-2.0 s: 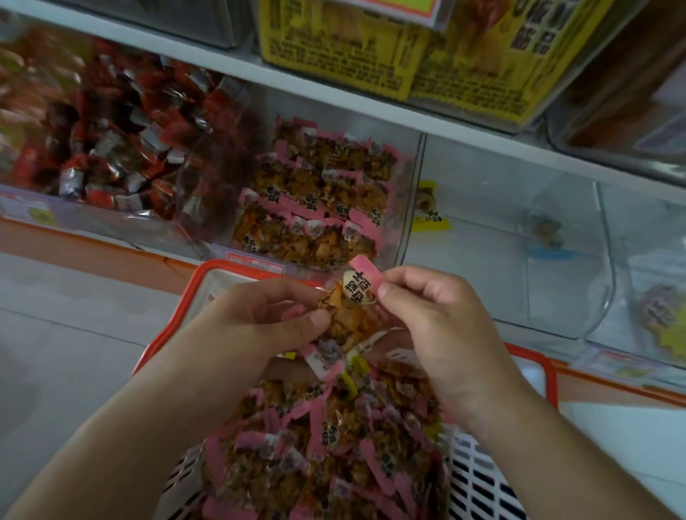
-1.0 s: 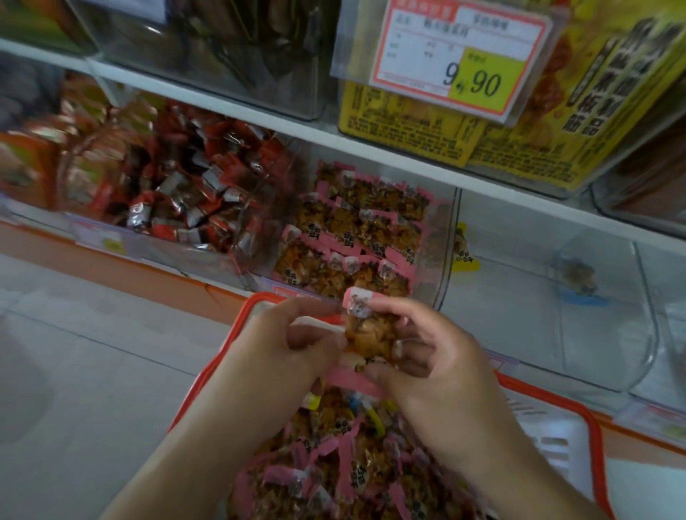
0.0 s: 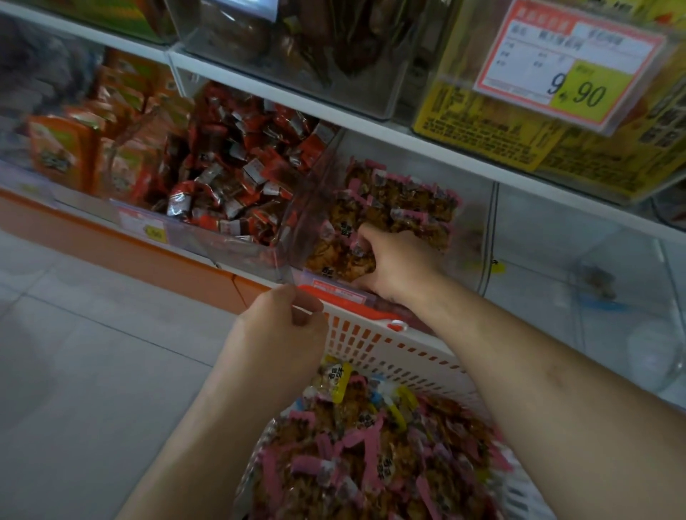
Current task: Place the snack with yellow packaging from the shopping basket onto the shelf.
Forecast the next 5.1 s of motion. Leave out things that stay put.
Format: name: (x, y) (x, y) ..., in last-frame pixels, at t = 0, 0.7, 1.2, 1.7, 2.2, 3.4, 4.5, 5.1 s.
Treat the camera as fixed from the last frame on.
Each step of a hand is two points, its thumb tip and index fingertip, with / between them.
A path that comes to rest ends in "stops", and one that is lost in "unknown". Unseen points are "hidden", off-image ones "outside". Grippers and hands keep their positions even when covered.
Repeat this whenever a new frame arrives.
pink-edged snack packet: hidden hidden hidden (380, 409) (435, 367) (396, 277) stops
pink-edged snack packet: hidden hidden hidden hidden hidden hidden (394, 420) (449, 361)
left hand: (314, 308)/(323, 302) (279, 327)/(262, 303) (262, 367)/(265, 354) (319, 318)/(320, 311) (416, 352)/(420, 323) (365, 338)/(354, 275) (291, 323)/(287, 306) (429, 353)/(418, 349)
right hand: (349, 282)/(358, 242) (407, 380)/(399, 382) (325, 413)/(361, 375) (386, 399)/(370, 383) (440, 381)/(448, 328) (422, 277)/(398, 261) (366, 451)/(393, 387) (454, 370)/(458, 322)

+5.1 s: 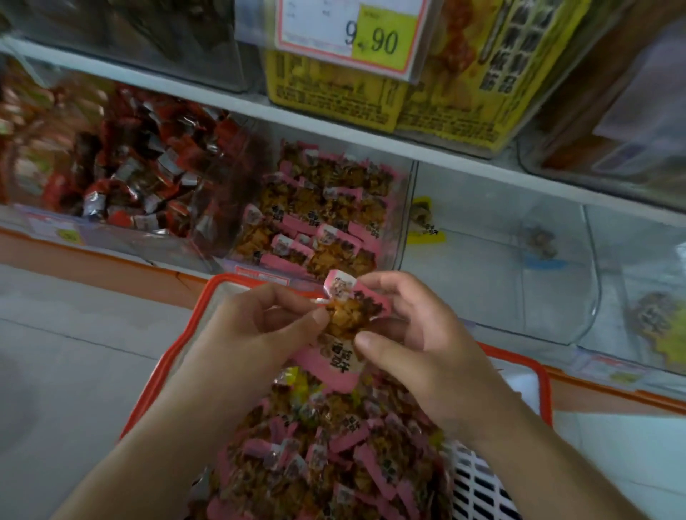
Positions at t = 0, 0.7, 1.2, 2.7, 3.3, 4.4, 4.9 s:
pink-edged snack packet: (345, 327) (369, 252) (363, 257) (355, 262) stops
pink-edged snack packet: hidden hidden hidden hidden hidden (361, 288) (361, 303)
left hand: (327, 321)/(320, 319) (373, 249)/(356, 226) (348, 254)/(338, 245) (194, 366)/(191, 344) (207, 371)/(197, 340) (326, 303)/(336, 324) (350, 336)/(357, 312)
right hand: (353, 336)/(354, 288) (421, 305)/(429, 277) (422, 303)/(424, 276) (387, 394)/(379, 390) (358, 418)/(342, 397) (388, 291)/(384, 272) (379, 297)/(390, 259)

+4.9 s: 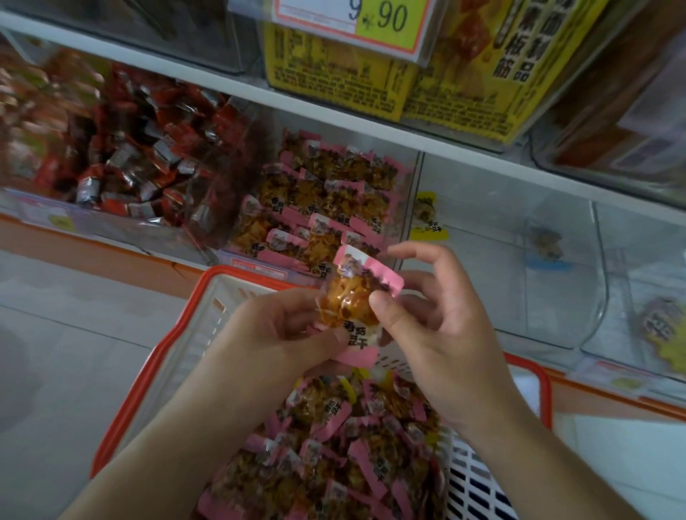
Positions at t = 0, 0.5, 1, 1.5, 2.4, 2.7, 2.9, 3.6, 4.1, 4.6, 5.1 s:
pink-edged snack packet: (356, 303) (307, 216) (290, 141) stops
pink-edged snack packet: hidden hidden hidden hidden (246, 464) (227, 454) (271, 384) (315, 293) (331, 306) (324, 164) (321, 146)
left hand: (343, 338)/(351, 313) (247, 265)/(240, 238) (244, 315)/(199, 292) (243, 317)/(206, 297) (154, 404)/(167, 353) (167, 340)/(164, 288) (245, 329)/(246, 320) (289, 266)/(324, 279) (310, 284)/(333, 289) (238, 319)/(203, 295) (240, 305)/(202, 292)
right hand: (374, 298)/(386, 259) (316, 233)/(317, 187) (293, 147)/(299, 117) (293, 143)/(301, 114) (231, 497)/(254, 422) (226, 456)/(234, 413) (280, 387)/(281, 340) (363, 316)/(340, 276) (330, 325)/(334, 278) (317, 159)/(334, 141) (324, 149)/(340, 127)

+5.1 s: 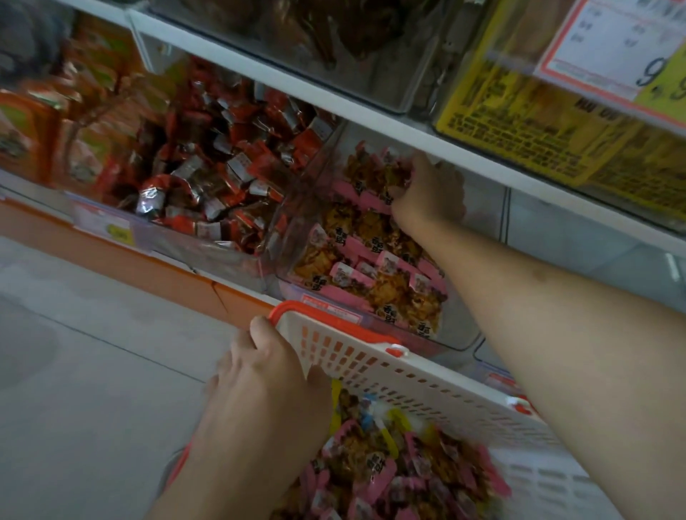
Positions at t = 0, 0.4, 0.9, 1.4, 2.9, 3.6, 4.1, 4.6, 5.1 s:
pink-edged snack packet: hidden hidden (365, 502) (350, 453) (445, 261) (428, 195) stops
left hand: (320, 353)/(283, 335) (319, 357)/(281, 336) (263, 373)/(251, 354) (245, 413)/(241, 381) (430, 264)/(414, 234) (419, 191)/(407, 176) (410, 230)/(420, 217) (220, 468)/(239, 380) (232, 454)/(234, 385)
right hand: (396, 184)/(412, 164) (398, 182)/(413, 160) (406, 394)/(397, 386) (349, 464)/(364, 430) (480, 416)/(501, 343) (477, 438)/(485, 381) (487, 409)/(495, 341) (459, 497)/(431, 440) (432, 464)/(420, 433)

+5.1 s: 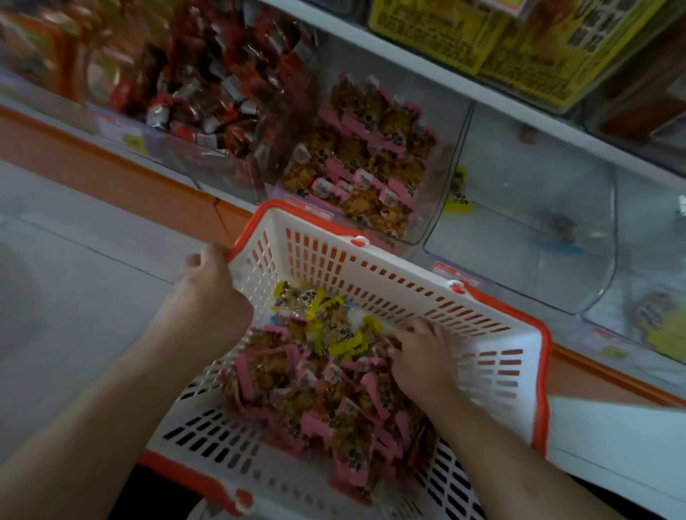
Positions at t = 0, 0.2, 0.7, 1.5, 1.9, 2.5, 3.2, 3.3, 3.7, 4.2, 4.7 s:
pink-edged snack packet: (388, 352) (377, 331) (350, 274) (368, 251) (396, 195) (426, 138) stops
pink-edged snack packet: hidden hidden hidden hidden hidden hidden hidden hidden (405, 356) (366, 306) (397, 229)
left hand: (227, 298)/(229, 257) (262, 260)/(269, 231) (341, 241)/(360, 249) (360, 255)/(340, 220) unknown
right hand: (394, 348)/(387, 328) (373, 309)/(363, 317) (365, 302)/(354, 242) (382, 266)/(393, 274) (438, 280)/(449, 256) (440, 278)/(447, 256) (456, 326)/(434, 322) (433, 352)/(420, 325) (402, 365)/(398, 342) (360, 318)/(361, 271) (447, 237)/(432, 211)

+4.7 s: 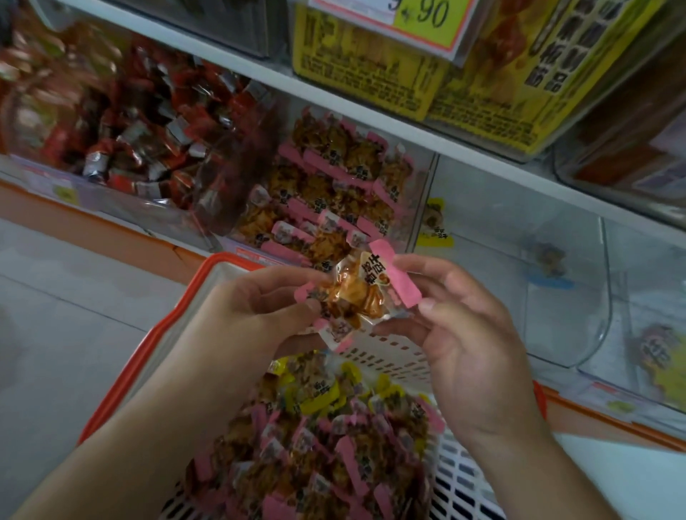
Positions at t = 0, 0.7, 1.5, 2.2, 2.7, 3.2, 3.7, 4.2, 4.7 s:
pink-edged snack packet: (357, 292) (322, 346) (289, 171) stops
pink-edged snack packet: hidden hidden hidden hidden (224, 442) (227, 393) (327, 320) (360, 321) (325, 204)
left hand: (316, 307)/(330, 290) (328, 291)/(337, 290) (227, 292)/(204, 278) (201, 303)/(203, 272) (167, 349)/(178, 314) (156, 299)/(173, 261) (282, 263)/(302, 291) (358, 349)/(337, 338) (235, 268)/(230, 251)
right hand: (413, 302)/(394, 273) (328, 366)/(323, 316) (286, 178)/(294, 148) (292, 179)/(306, 142) (244, 465)/(223, 405) (206, 421)/(212, 368) (333, 324)/(328, 296) (393, 292)/(400, 283) (328, 201)/(355, 172)

